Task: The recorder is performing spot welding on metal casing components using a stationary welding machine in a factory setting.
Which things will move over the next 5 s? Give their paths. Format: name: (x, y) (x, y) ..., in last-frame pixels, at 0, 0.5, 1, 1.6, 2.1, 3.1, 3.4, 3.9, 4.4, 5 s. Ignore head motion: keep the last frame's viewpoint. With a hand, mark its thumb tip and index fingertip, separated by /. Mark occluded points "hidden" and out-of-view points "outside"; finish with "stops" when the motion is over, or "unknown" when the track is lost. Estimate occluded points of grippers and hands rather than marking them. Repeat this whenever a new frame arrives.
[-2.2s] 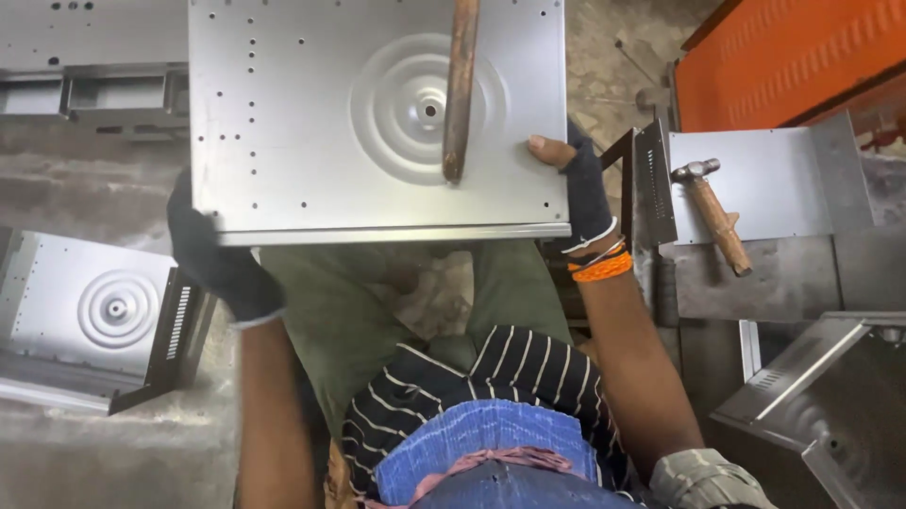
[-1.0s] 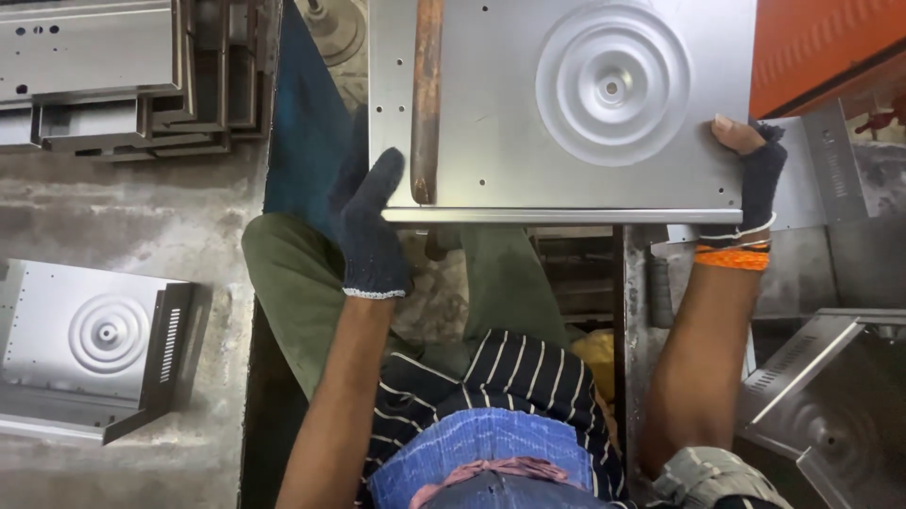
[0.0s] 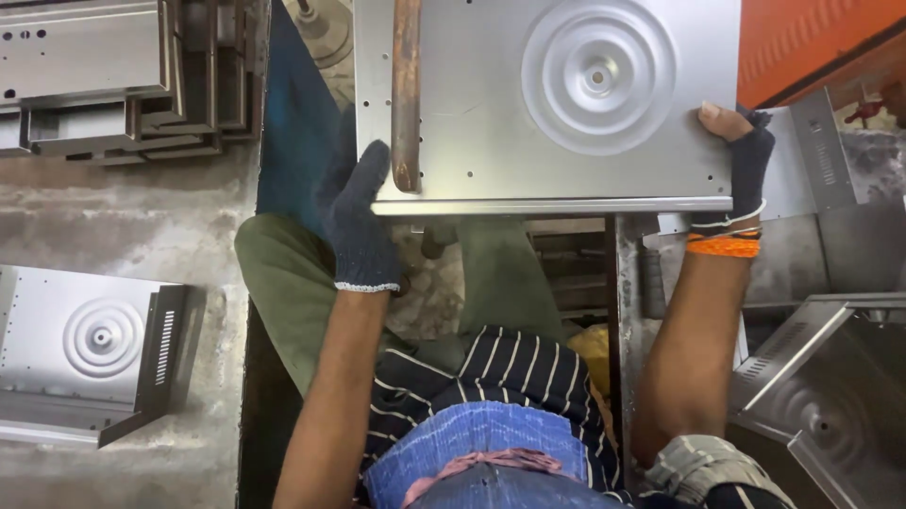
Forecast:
metal casing with two side walls: (549, 88) (552, 89) (572, 76) (595, 82) (524, 83) (416, 107) (381, 100) (336, 100) (289, 96) (513, 120)
left hand: (379, 150)/(364, 111) (384, 154)/(364, 109) (457, 227)/(381, 113) (480, 227)/(426, 170) (422, 213)/(337, 129) (337, 225)/(221, 155) (300, 245)/(195, 149) (137, 222)/(125, 179) (20, 212)/(89, 137) (347, 194)/(365, 165)
right hand: (711, 108)/(705, 89) (712, 115)/(707, 94) (735, 99)/(719, 83) (776, 116)/(760, 104) (690, 111)/(686, 110) (610, 112)/(587, 103) (554, 112)/(541, 89) (498, 108)/(489, 89) (449, 125)/(464, 78) (625, 166)/(622, 158)

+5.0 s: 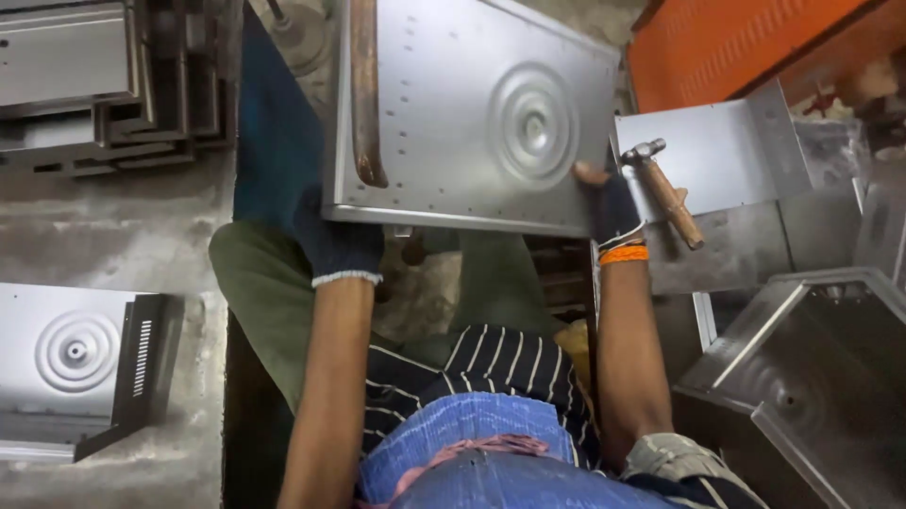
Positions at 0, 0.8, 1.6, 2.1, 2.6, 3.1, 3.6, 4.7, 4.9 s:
metal casing with two side walls: (474, 120) (436, 179) (466, 196) (469, 195) (470, 194) (466, 163) (466, 147) (459, 212) (462, 245)
left hand: (314, 192)/(332, 164) (341, 136)/(330, 130) (374, 149)/(352, 113) (357, 136)/(365, 122) (358, 124)/(370, 126) (351, 85)/(365, 108) (341, 71)/(360, 89) (329, 138)/(351, 160) (327, 178)/(350, 182)
right hand: (582, 163)/(580, 157) (445, 116)/(460, 101) (444, 120)/(481, 142) (445, 122)/(482, 146) (450, 122)/(486, 145) (445, 98)/(485, 114) (440, 75)/(484, 99) (427, 139)/(474, 161) (428, 183)/(476, 203)

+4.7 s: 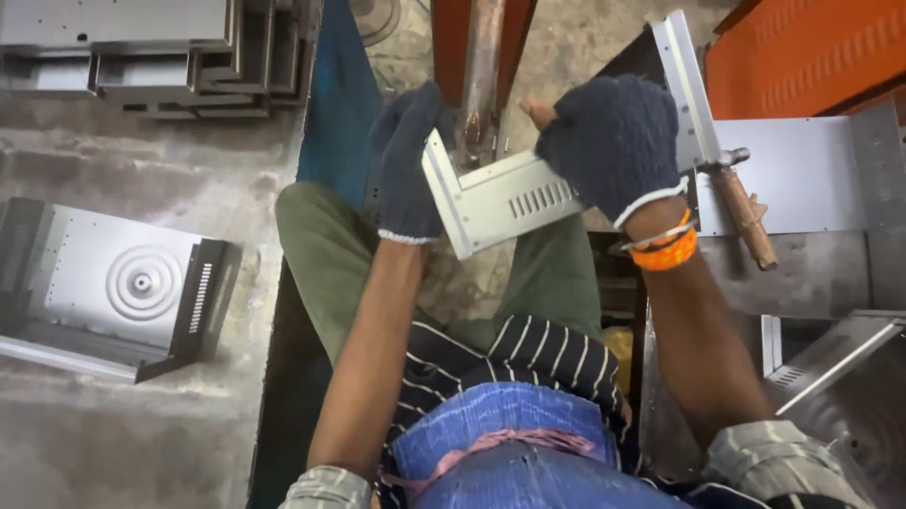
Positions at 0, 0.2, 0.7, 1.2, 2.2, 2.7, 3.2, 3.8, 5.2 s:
metal casing with two side walls: (545, 187) (544, 212) (547, 234) (490, 220) (371, 150) (367, 152) (375, 152) (388, 116) (391, 140)
left hand: (427, 96)/(444, 120) (421, 135)/(441, 142) (374, 167)/(405, 153) (290, 209)/(328, 213) (447, 57)/(410, 106) (452, 58)/(420, 100) (453, 62)/(419, 98) (462, 17)/(426, 58) (469, 64)/(432, 100)
right hand: (524, 107)/(566, 136) (522, 151)/(566, 179) (495, 201)/(529, 235) (687, 216)/(636, 222) (527, 57)/(514, 96) (527, 61)/(515, 97) (524, 58)/(517, 96) (538, 24)/(526, 64) (536, 80)/(528, 101)

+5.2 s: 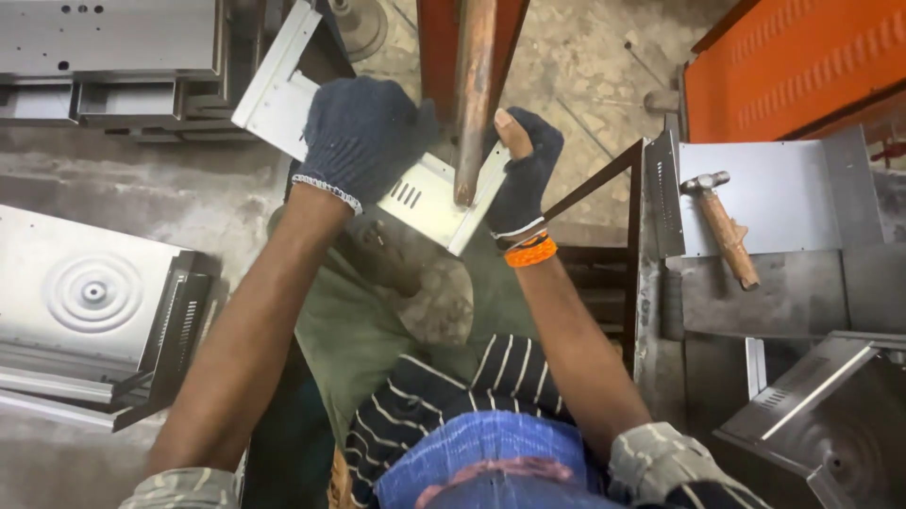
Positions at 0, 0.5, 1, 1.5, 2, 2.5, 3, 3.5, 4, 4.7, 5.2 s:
metal casing with two side walls: (371, 163) (365, 255) (437, 317) (819, 402) outside (880, 404) outside stops
vented metal casing panel with embossed rings: (82, 300) (82, 300) (82, 300) (82, 300) (82, 300) (82, 300) (82, 300) (82, 300) (25, 319) (57, 326) (70, 365)
left hand: (434, 103)/(400, 136) (425, 185)/(396, 223) (547, 400)/(527, 402) unknown
right hand: (503, 116)/(497, 135) (571, 139)/(500, 156) (737, 212)/(707, 264) outside outside outside (893, 401)/outside (494, 310)/(511, 300) (406, 339)/(421, 324) (389, 346)/(405, 332) (300, 384)/(277, 339)

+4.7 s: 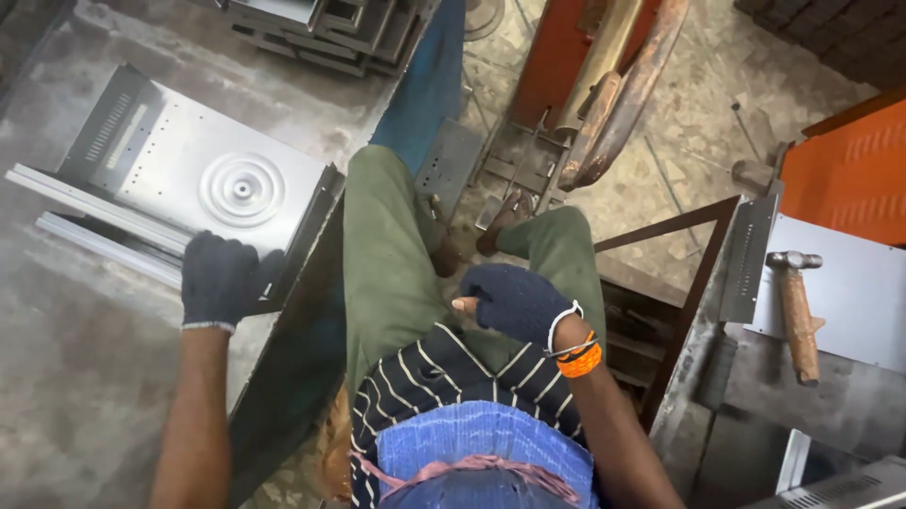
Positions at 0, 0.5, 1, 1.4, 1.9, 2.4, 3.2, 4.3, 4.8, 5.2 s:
vented metal casing panel with embossed rings: (198, 184) (212, 223) (308, 312) outside outside (731, 140) (688, 106) (738, 126) (763, 104) (774, 109)
narrow metal side panel with holes: outside outside outside outside outside outside (296, 42) (452, 155) (545, 146) (538, 126)
left hand: (282, 257)/(248, 273) (182, 217)/(138, 234) (288, 242)/(285, 236) (602, 256)/(569, 191) (681, 298)/(684, 277) (512, 238)/(519, 242) (296, 90)/(295, 94) (424, 169)/(452, 179) (465, 134)/(503, 155) (473, 125)/(516, 125)
right hand: (458, 306)/(472, 299) (394, 305)/(390, 258) (389, 328)/(396, 268) (825, 262)/(797, 199) (722, 314)/(703, 276) (569, 283)/(561, 262) (582, 280)/(571, 277) (611, 279)/(601, 262) (616, 275)/(615, 251) (591, 284)/(594, 259)

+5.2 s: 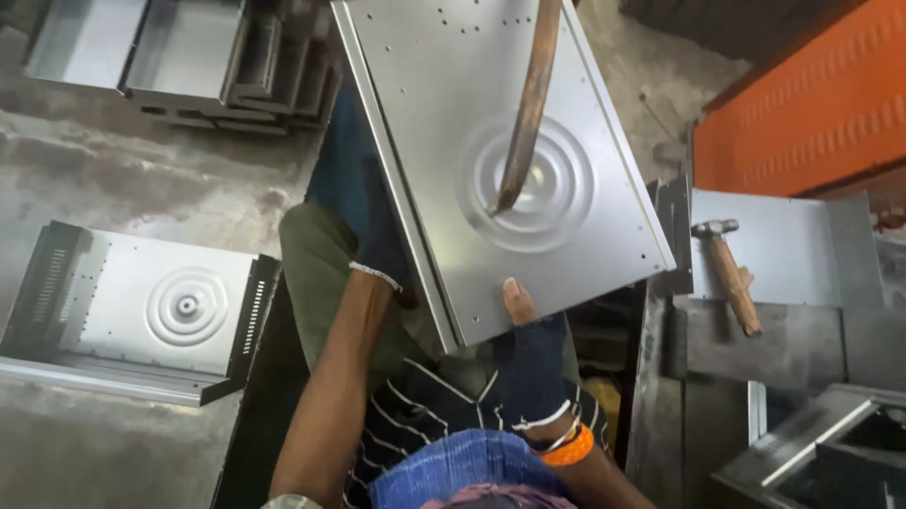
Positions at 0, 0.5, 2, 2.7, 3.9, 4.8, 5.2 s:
vented metal casing panel with embossed rings: (507, 158) (502, 164) (573, 115) (460, 155) (623, 173) (656, 170) (668, 178)
narrow metal side panel with holes: (394, 177) (436, 205) (479, 113) (443, 255) (601, 287) (644, 281) (648, 293)
left hand: (375, 170)/(418, 161) (446, 243)/(413, 190) (477, 147)/(448, 80) (480, 269)/(481, 250) (459, 181)/(446, 134) (513, 255)/(470, 145) (541, 278)/(475, 159)
right hand: (505, 300)/(503, 276) (506, 309)/(501, 282) (666, 179)/(632, 183) (613, 211)/(613, 180) (772, 219)/(754, 208) (805, 203)/(786, 175) (813, 215)/(795, 182)

